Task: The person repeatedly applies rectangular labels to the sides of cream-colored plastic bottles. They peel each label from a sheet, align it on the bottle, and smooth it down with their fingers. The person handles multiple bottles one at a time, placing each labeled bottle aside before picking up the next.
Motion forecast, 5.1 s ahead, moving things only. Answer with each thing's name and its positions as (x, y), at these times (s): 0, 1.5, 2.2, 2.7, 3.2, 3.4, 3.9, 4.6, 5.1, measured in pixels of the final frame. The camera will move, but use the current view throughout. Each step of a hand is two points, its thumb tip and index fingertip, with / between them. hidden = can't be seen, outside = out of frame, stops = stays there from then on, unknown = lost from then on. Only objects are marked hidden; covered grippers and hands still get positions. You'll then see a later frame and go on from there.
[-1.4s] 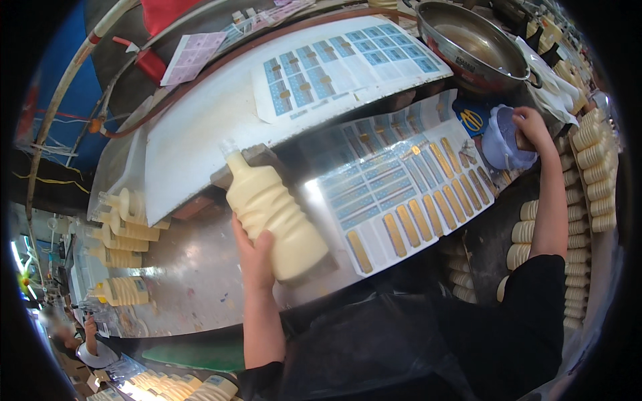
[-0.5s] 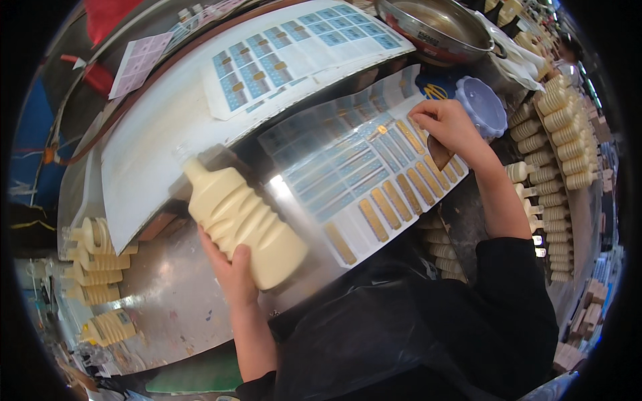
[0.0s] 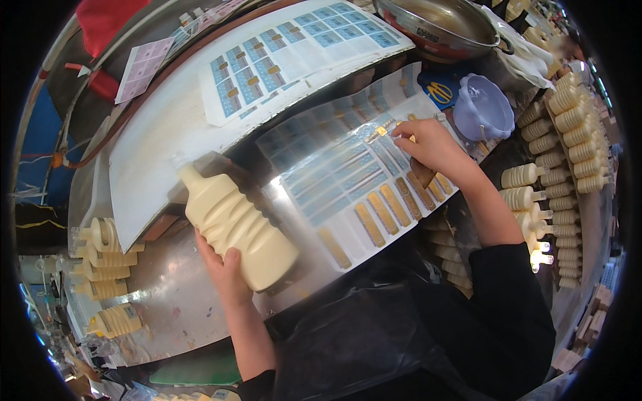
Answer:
brown scraper card: (422, 173) (348, 139) (344, 145) (262, 225) (278, 223) (272, 223) (275, 221) (287, 219) (286, 212)
blue rectangular label strip: hidden hidden hidden (199, 211) (224, 198) (219, 201) (223, 200) stops
left hand: (233, 248)/(203, 219) (249, 244)/(211, 217) (247, 243)/(208, 218) (240, 238)/(210, 214) (209, 210)/(204, 200) (202, 211)/(200, 200) (203, 210)/(199, 202) (201, 213)/(200, 204) (196, 218)/(198, 204)
right hand: (400, 140)/(398, 133) (321, 120)/(308, 106) (321, 114)/(322, 109) (210, 194)/(212, 194) (234, 183)/(236, 181) (230, 185)/(233, 184) (235, 178)/(237, 175) (236, 182)/(241, 174) (238, 172)/(234, 172)

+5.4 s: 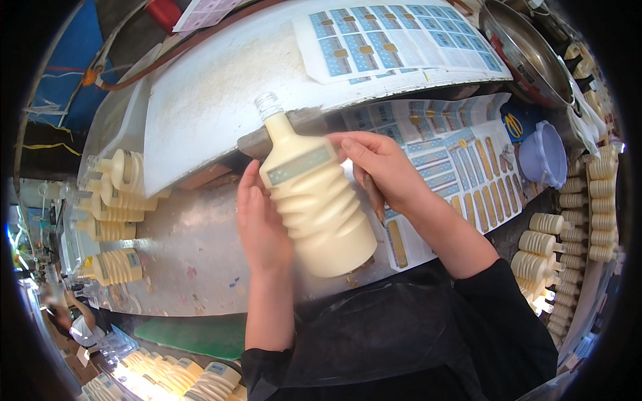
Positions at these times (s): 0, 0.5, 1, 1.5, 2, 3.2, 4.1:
cream ribbed bottle: (315, 203) (318, 201) (320, 202) (329, 199) (322, 202) (319, 202) (315, 203)
blue rectangular label strip: (299, 165) (301, 163) (308, 162) (320, 155) (311, 160) (305, 162) (302, 164)
left hand: (248, 183)/(260, 163) (270, 171)/(271, 161) (291, 186)/(284, 162) (318, 193)/(295, 161) (284, 172)/(276, 156) (274, 173)/(267, 158) (271, 173)/(266, 159)
right hand: (338, 140)/(323, 139) (321, 148)/(324, 139) (341, 136)/(332, 138) (346, 138)/(336, 139) (330, 151)/(332, 138) (328, 148)/(325, 140) (323, 148)/(322, 142)

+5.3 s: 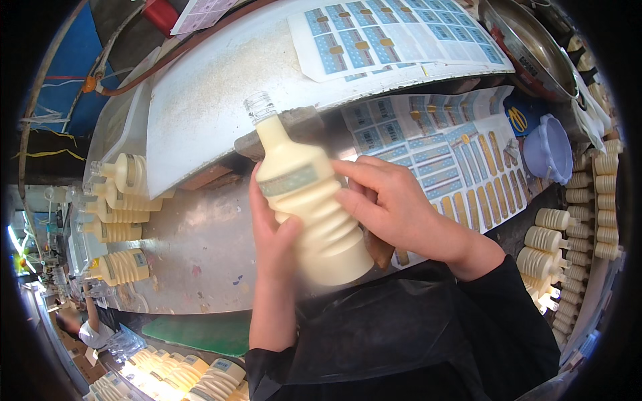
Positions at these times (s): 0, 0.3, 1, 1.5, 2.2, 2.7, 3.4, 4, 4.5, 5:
cream ribbed bottle: (311, 209) (314, 199) (320, 199) (321, 206) (318, 198) (317, 203) (329, 201) (314, 200) (308, 204) (314, 215)
brown scraper card: (379, 249) (386, 208) (370, 197) (260, 126) (329, 110) (268, 136) (305, 122) (333, 104) (364, 122) (388, 214)
blue rectangular label strip: (289, 181) (295, 163) (300, 161) (303, 161) (306, 160) (307, 159) (308, 159) (294, 167) (283, 171) (292, 197)
left hand: (300, 215)/(267, 162) (310, 200)/(257, 162) (259, 166)/(273, 158) (262, 158)/(280, 149) (309, 190)/(294, 161) (332, 182)/(294, 155) (301, 168)/(283, 155) (252, 171)/(281, 160) (253, 179)/(269, 163) (277, 213)/(281, 170)
right hand: (343, 195)/(332, 167) (336, 166)/(323, 138) (323, 144)/(322, 135) (272, 124)/(274, 91) (328, 101)/(323, 76) (275, 129)/(267, 98) (309, 111)/(303, 83) (342, 99)/(342, 70) (372, 115)/(364, 97) (357, 158)/(342, 152)

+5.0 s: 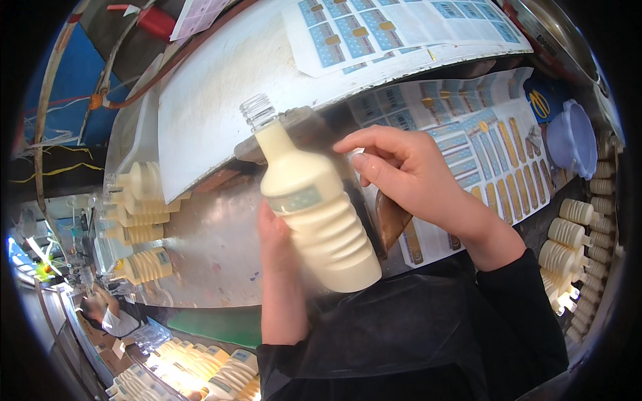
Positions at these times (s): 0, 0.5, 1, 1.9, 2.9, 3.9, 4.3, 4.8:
cream ribbed bottle: (319, 217) (321, 216) (324, 206) (327, 201) (324, 202) (321, 209) stops
brown scraper card: (391, 219) (376, 224) (365, 215) (363, 199) (362, 202) (361, 200) (354, 208) (344, 221)
blue rectangular label strip: (296, 199) (303, 203) (298, 185) (302, 168) (300, 169) (299, 168) (319, 158) (284, 178)
left hand: (277, 218)/(286, 170) (287, 225)/(289, 169) (311, 207)/(286, 162) (313, 199)/(289, 161) (309, 202)/(289, 163) (299, 180)/(274, 150) (303, 162)/(300, 151) (267, 173)/(255, 148)
right hand: (356, 159)/(341, 152) (353, 180)/(341, 170) (341, 170)/(332, 160) (334, 153)/(329, 145) (333, 155)/(328, 141) (331, 155)/(331, 144) (329, 149)/(332, 144) (308, 173)/(313, 162)

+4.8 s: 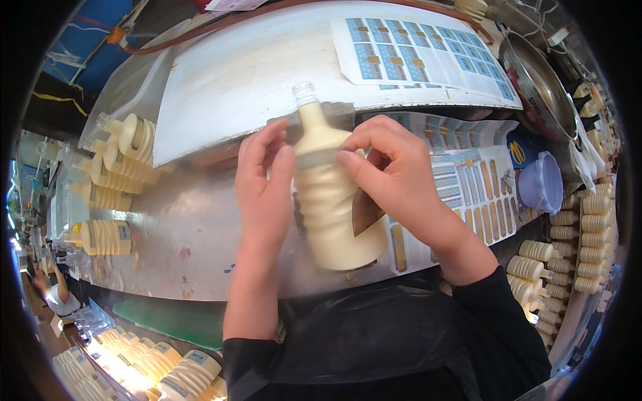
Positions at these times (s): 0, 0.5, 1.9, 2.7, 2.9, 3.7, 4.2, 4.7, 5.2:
brown scraper card: (366, 209) (500, 149) (402, 188) (378, 200) (382, 192) (378, 194) (382, 196) (402, 191) (405, 200)
blue rectangular label strip: (317, 158) (442, 109) (310, 146) (325, 156) (329, 154) (323, 156) (326, 157) (335, 153) (337, 152)
left hand: (295, 152)/(287, 126) (332, 190)/(304, 155) (283, 163)/(308, 151) (295, 155)/(292, 143) (294, 157)/(290, 143) (290, 156)/(288, 143) (295, 159)/(292, 141) (318, 180)/(293, 149) (339, 189)/(299, 153)
right hand: (343, 159)/(348, 151) (467, 91)/(466, 95) (344, 119)/(343, 123) (352, 145)/(351, 146) (357, 139)/(356, 139) (345, 140)/(344, 134) (348, 144)/(345, 135) (374, 134)/(361, 135) (372, 149)/(356, 145)

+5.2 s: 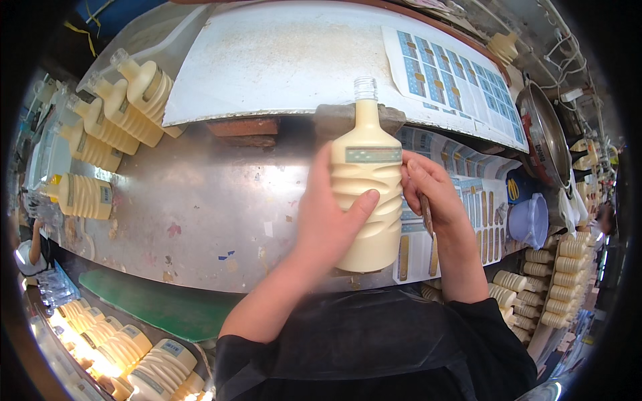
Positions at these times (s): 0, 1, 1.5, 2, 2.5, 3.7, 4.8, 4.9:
brown scraper card: (426, 214) (399, 213) (406, 210) (408, 217) (403, 209) (404, 208) (403, 121) (409, 118)
blue rectangular label strip: (373, 155) (350, 156) (353, 156) (350, 156) (355, 158) stops
left hand: (373, 192)/(335, 147) (313, 148)/(317, 140) (315, 149)/(317, 137) (310, 155)/(319, 140) (313, 146)/(326, 136) (331, 149)/(330, 138) (331, 157)/(326, 139) (346, 172)/(330, 145)
right hand: (408, 160)/(387, 152) (379, 153)/(383, 144) (391, 147)/(384, 142) (400, 153)/(385, 141) (386, 150)/(375, 139) (386, 148)/(374, 138) (415, 116)/(416, 93) (419, 114)/(419, 91)

